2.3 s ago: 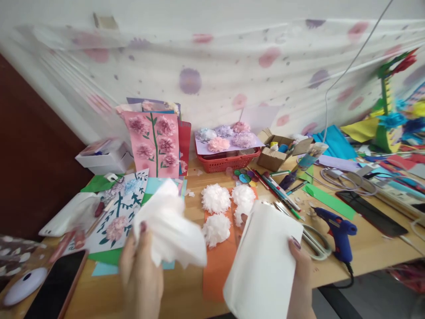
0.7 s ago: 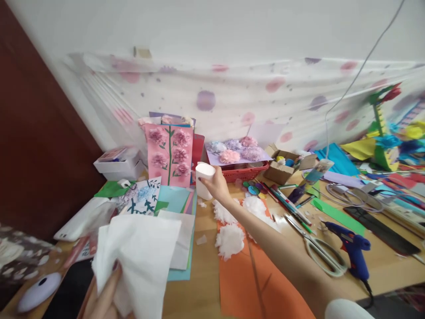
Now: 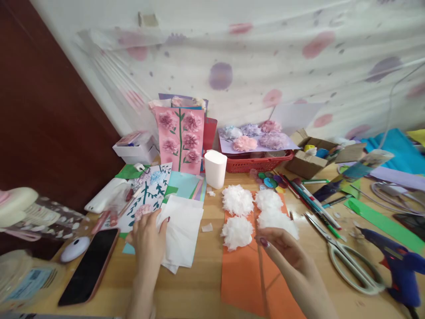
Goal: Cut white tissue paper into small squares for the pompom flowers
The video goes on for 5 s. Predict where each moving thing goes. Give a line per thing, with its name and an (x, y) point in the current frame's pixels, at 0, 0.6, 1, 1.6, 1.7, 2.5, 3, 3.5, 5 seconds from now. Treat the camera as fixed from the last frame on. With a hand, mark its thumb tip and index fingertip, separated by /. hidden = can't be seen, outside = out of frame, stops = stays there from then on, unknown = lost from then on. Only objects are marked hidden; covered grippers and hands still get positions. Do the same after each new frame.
white tissue sheet: hidden (200, 211) (234, 249) (243, 255) (245, 245) (238, 263) (247, 267) (249, 269) (253, 264)
left hand: (163, 219)/(163, 213) (182, 219)/(179, 218) (220, 220)/(214, 217) (216, 220)/(217, 217) (209, 213)/(215, 212) (222, 223)/(217, 215) (250, 236)/(244, 236) (243, 234)/(245, 226) (246, 233)/(236, 237)
right hand: (264, 239)/(258, 234) (249, 249)/(250, 220) (250, 247)/(241, 242) (269, 252)/(260, 259) (272, 251)/(260, 252) (271, 294)/(243, 273) (262, 243)/(253, 252) (267, 243)/(257, 255) (276, 251)/(265, 254)

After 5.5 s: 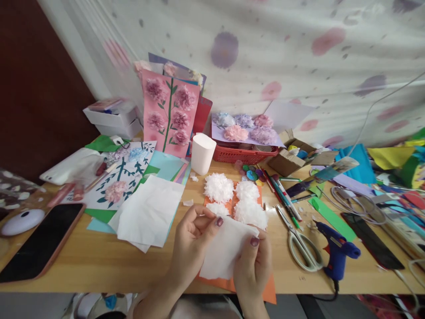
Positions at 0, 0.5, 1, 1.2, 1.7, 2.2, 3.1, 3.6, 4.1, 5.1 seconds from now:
white tissue sheet: (225, 248) (222, 249) (226, 235) (227, 233) (223, 222) (223, 219) (235, 133) (225, 126) (213, 118) (203, 116)
scissors with pale green handles: (298, 240) (298, 240) (298, 240) (298, 240) (298, 240) (298, 240) (294, 235) (293, 233) (315, 209) (320, 133)
left hand: (223, 215)/(212, 220) (219, 212)/(207, 207) (227, 224)/(212, 207) (226, 225)/(213, 208) (215, 214)/(207, 203) (220, 218)/(214, 202) (242, 138)/(226, 111) (235, 132)/(223, 110) (220, 124)/(208, 104) (205, 124)/(197, 103)
right hand: (251, 236)/(239, 236) (251, 227)/(239, 233) (247, 217)/(236, 228) (249, 213)/(239, 223) (243, 214)/(235, 216) (239, 212)/(232, 217) (284, 217)/(274, 217) (305, 244)/(295, 241) (312, 210)/(310, 206) (313, 139)/(247, 147)

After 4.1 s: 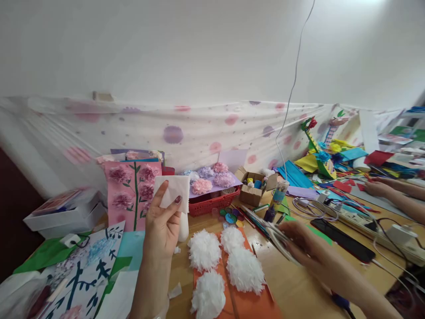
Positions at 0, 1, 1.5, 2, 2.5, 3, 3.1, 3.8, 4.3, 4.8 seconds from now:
white tissue sheet: (173, 192) (164, 193) (161, 192) (159, 192) (169, 197) (172, 198) (171, 198) (157, 196) (168, 198) (176, 201)
scissors with pale green handles: (278, 237) (240, 188) (234, 192) (224, 197) (223, 202) (225, 207) (225, 208) (224, 215) (224, 218) (228, 213)
left hand: (179, 195)/(167, 182) (167, 199)/(157, 184) (173, 199)/(159, 184) (171, 198)/(154, 185) (179, 205)/(166, 197) (183, 211)/(170, 200) (182, 210)/(168, 198) (174, 209)/(142, 175) (183, 214)/(155, 177) (190, 219)/(168, 180)
right hand: (277, 239)/(277, 234) (236, 197)/(198, 218) (234, 197)/(199, 215) (237, 197)/(198, 212) (248, 199)/(198, 218) (252, 200)/(204, 226) (252, 200)/(204, 225) (227, 214)/(211, 229) (233, 205)/(201, 234) (239, 200)/(199, 236)

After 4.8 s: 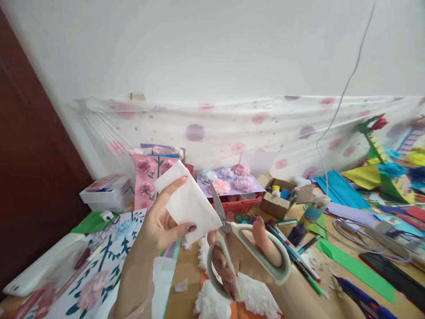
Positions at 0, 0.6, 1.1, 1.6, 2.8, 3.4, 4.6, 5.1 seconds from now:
white tissue sheet: (187, 201) (187, 200) (183, 197) (193, 202) (201, 205) (209, 213) (214, 216) (201, 208)
scissors with pale green handles: (233, 235) (234, 234) (230, 235) (230, 234) (234, 231) (236, 227) (241, 224) (252, 212)
left hand: (198, 223)/(183, 179) (193, 223)/(179, 176) (184, 193)/(181, 179) (194, 198)/(175, 173) (195, 194)/(179, 174) (202, 193)/(191, 181) (209, 195)/(199, 185) (197, 193)/(191, 186)
right hand: (255, 214)/(206, 244) (239, 214)/(209, 237) (241, 214)/(212, 240) (247, 216)/(200, 210) (238, 216)/(219, 216) (245, 212)/(206, 210) (239, 205)/(215, 202) (246, 205)/(243, 196)

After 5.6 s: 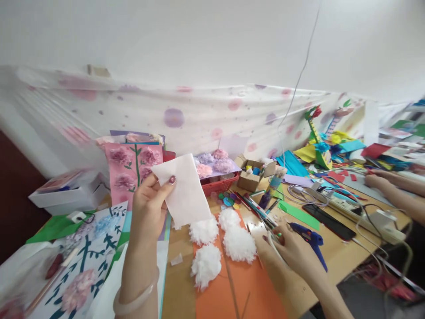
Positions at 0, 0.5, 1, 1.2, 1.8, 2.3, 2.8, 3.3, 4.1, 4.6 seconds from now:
white tissue sheet: (183, 190) (196, 199) (210, 202) (212, 205) (201, 193) (204, 191) (205, 179) (213, 178) (230, 195) (228, 200)
scissors with pale green handles: (272, 239) (276, 253) (287, 249) stops
left hand: (177, 176)/(172, 170) (193, 181)/(189, 175) (209, 191)/(201, 182) (198, 184)/(192, 178) (176, 177)/(196, 169) (192, 182)/(195, 168) (202, 177)/(194, 166) (206, 181)/(184, 194) (222, 193)/(212, 204) (222, 190)/(210, 188)
right hand: (269, 233)/(271, 236) (261, 227)/(260, 229) (216, 197)/(204, 191) (223, 190)/(213, 188) (216, 188)/(202, 184) (221, 183)/(212, 175) (206, 193)/(211, 209) (216, 196)/(211, 195) (245, 173)/(243, 191) (242, 180)/(235, 193)

